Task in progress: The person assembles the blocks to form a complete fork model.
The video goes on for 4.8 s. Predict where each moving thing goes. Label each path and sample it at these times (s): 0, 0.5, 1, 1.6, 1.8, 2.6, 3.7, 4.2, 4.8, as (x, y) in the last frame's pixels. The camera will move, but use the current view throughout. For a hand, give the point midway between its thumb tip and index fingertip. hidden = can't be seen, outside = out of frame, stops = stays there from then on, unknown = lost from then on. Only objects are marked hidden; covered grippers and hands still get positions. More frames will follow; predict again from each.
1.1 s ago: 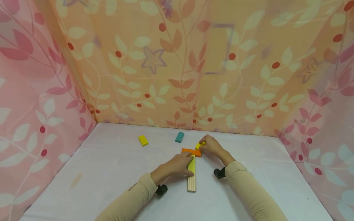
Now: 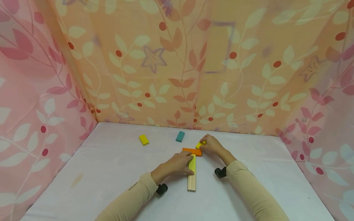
teal block: (180, 136) (180, 136) (180, 136) (180, 136) (180, 136) (180, 136) (183, 134) (186, 133) (190, 135)
right hand: (200, 147) (198, 142) (188, 138) (181, 138) (180, 139) (179, 139) (183, 136) (186, 135) (190, 138)

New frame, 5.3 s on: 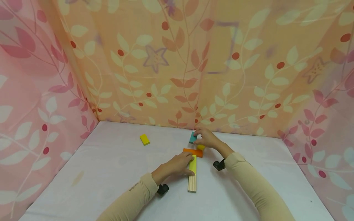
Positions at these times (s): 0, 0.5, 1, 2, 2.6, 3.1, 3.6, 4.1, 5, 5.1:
left hand: (194, 169) (194, 169) (194, 168) (194, 168) (194, 168) (194, 168) (194, 168) (194, 168) (190, 165) (186, 161)
right hand: (193, 140) (193, 143) (193, 144) (193, 147) (193, 147) (193, 146) (193, 146) (193, 147) (196, 150) (195, 152)

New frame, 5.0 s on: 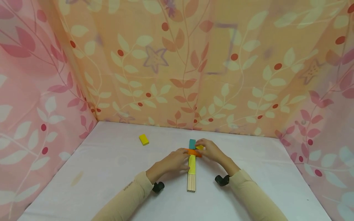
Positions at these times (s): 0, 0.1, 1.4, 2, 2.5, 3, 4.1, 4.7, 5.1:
small yellow block: (144, 139) (144, 139) (144, 139) (145, 139) (145, 139) (145, 139) (157, 136) (171, 134) (180, 136)
left hand: (190, 165) (186, 161) (152, 138) (146, 140) (144, 140) (145, 140) (156, 137) (171, 135) (180, 137)
right hand: (195, 150) (195, 152) (190, 170) stops

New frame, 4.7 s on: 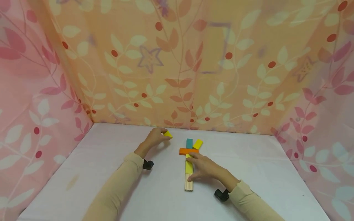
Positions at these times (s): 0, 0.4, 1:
small yellow block: (167, 134) (176, 136) (182, 141)
left hand: (168, 135) (177, 137) (182, 142)

